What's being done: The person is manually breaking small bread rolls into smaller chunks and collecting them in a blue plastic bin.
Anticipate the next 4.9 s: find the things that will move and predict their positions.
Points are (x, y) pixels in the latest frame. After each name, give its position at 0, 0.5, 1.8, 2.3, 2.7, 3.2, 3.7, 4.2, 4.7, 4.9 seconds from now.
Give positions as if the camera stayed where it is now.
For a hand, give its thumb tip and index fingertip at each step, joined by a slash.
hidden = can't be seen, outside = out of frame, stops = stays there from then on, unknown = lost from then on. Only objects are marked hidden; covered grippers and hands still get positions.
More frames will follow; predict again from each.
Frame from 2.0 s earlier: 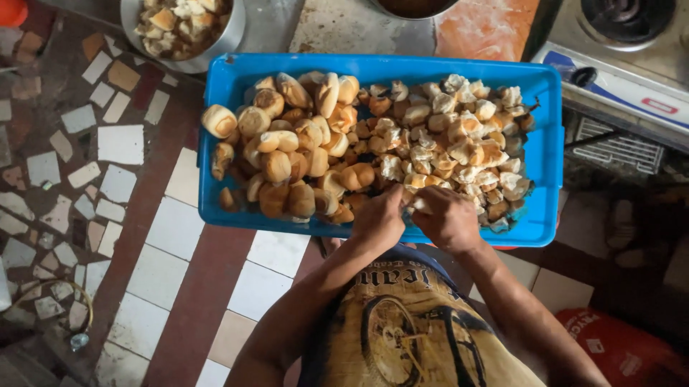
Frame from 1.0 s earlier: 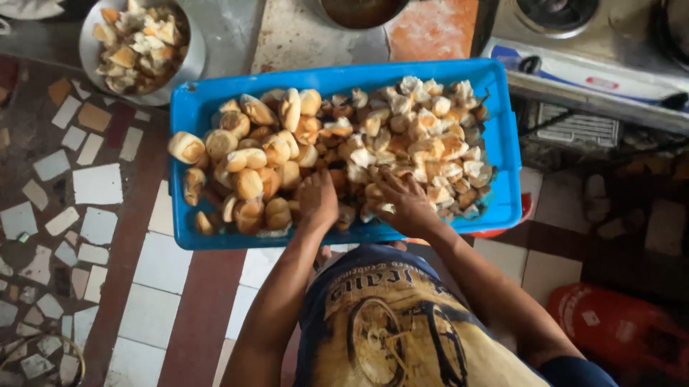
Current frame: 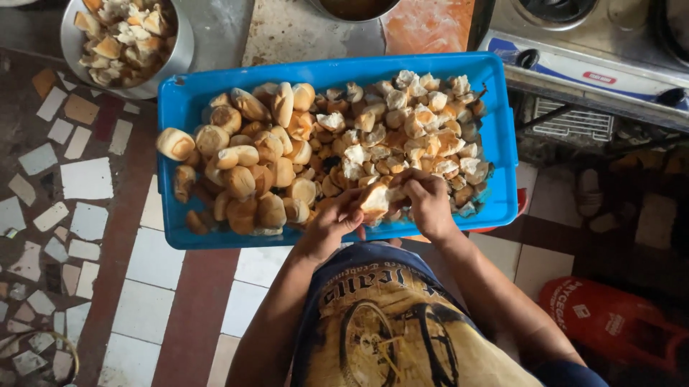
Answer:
browned bread roll: (377, 199) (368, 211) (373, 184) hidden hidden hidden hidden hidden hidden hidden
pale oblong bread roll: (283, 104) (283, 104) (283, 104) (283, 104) (305, 100) (352, 190) (351, 206) (344, 196) (341, 198) (347, 209)
left hand: (364, 212)/(372, 196) (377, 221)/(374, 201) (371, 183)/(378, 200) (307, 124)/(299, 121) (312, 125)/(285, 102) (370, 210)/(344, 174) (364, 226)/(357, 194) (347, 210)/(342, 183) (349, 212)/(345, 186) (368, 225)/(356, 196)
right hand: (402, 189)/(389, 185) (382, 184)/(382, 195) (370, 204)/(373, 179) (392, 184)/(398, 155) (404, 188)/(409, 178) (363, 184)/(356, 167) (371, 201)/(367, 201) (356, 198)/(357, 187) (356, 192)/(355, 198) (355, 199)/(350, 199)

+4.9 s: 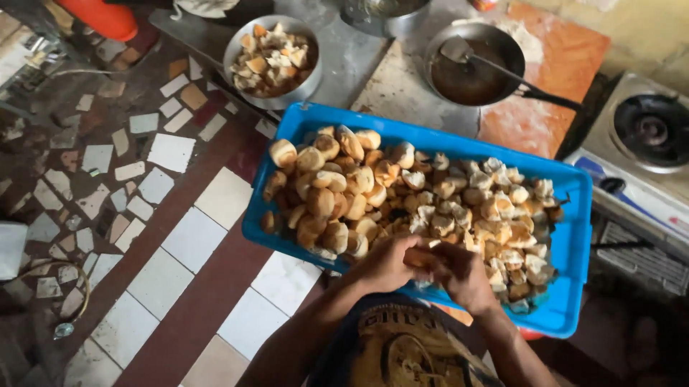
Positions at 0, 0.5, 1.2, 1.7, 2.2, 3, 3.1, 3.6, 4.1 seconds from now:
pale oblong bread roll: (422, 259) (436, 248) (448, 238) hidden hidden hidden hidden hidden hidden
golden bread roll: (385, 172) (385, 172) (385, 172) (392, 172) (388, 166) (417, 262) (416, 255) (428, 251) (432, 256)
left hand: (439, 280)/(433, 251) (441, 268)/(453, 234) (443, 225)/(414, 237) (407, 180)/(397, 165) (399, 181)/(396, 150) (434, 271)/(435, 236) (435, 268)/(432, 234) (446, 266)/(449, 237) (443, 258)/(439, 243)
right hand: (432, 253)/(425, 252) (438, 249)/(437, 252) (456, 256)/(450, 239) (645, 363)/(615, 331) unknown

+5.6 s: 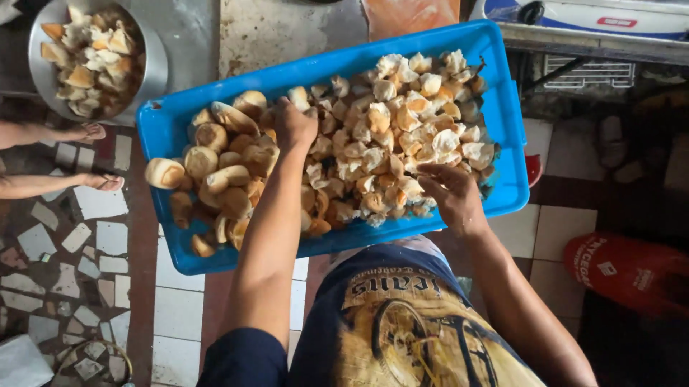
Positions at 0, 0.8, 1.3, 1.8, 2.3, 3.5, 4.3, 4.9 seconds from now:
pale round bread roll: (298, 100) (321, 208) (344, 207) (345, 227) (334, 225) (354, 191) (368, 168) hidden
left hand: (316, 109)/(287, 98) (335, 216)/(320, 182) (350, 210)/(348, 188) (355, 246)/(346, 215) (341, 242)/(336, 208) (345, 192)/(341, 189) (350, 191)/(356, 172) (302, 172)/(296, 149)
right hand: (419, 180)/(420, 168) (357, 187)/(349, 183) (371, 204)/(369, 205) (357, 217)/(358, 219) (354, 226)/(356, 189) (366, 202)/(368, 191) (386, 167)/(402, 117) (361, 188)/(364, 155)

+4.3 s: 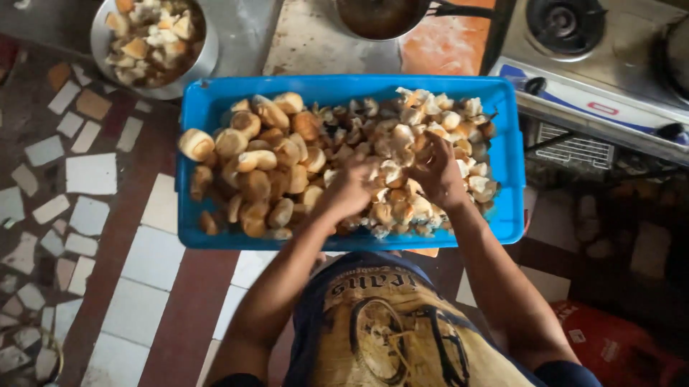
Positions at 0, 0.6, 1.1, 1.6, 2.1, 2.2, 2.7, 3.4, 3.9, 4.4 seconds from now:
golden round bread roll: hidden hidden (361, 189) (365, 203) (379, 205) (378, 206) (376, 199) (400, 198) (400, 200) hidden
left hand: (372, 187)/(380, 172) (323, 169)/(322, 149) (364, 211)/(356, 172) (360, 203)/(365, 185) (378, 222)/(372, 188) (376, 221)/(365, 187) (386, 209)/(374, 201) (401, 198)/(401, 183) (390, 195)/(385, 202) (314, 158)/(304, 130)
right hand: (405, 175)/(427, 134) (379, 190)/(387, 161) (367, 203)/(367, 193) (404, 189)/(395, 188) (402, 201)/(392, 196) (402, 202)/(390, 196) (385, 202)/(377, 189) (396, 191)/(393, 206) (407, 199)/(403, 190) (433, 181)/(427, 177)

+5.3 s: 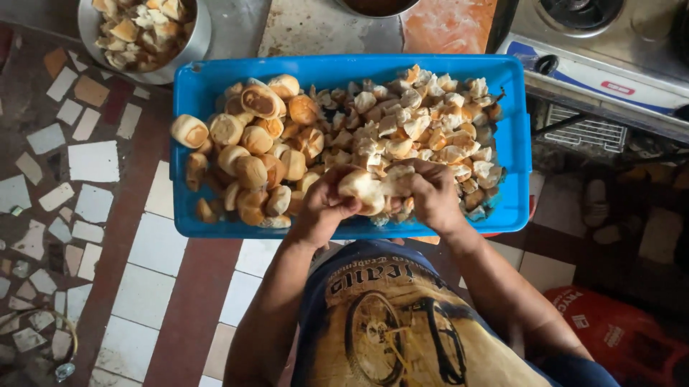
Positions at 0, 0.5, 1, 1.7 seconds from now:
toasted bread roll: (366, 190) (382, 184) (382, 177) (394, 193)
left hand: (371, 204)/(367, 171) (385, 201)/(372, 167) (376, 192)/(364, 166) (377, 209)/(377, 193)
right hand: (396, 180)/(386, 180) (378, 201)/(377, 175) (379, 205)/(382, 165) (393, 207)/(388, 185)

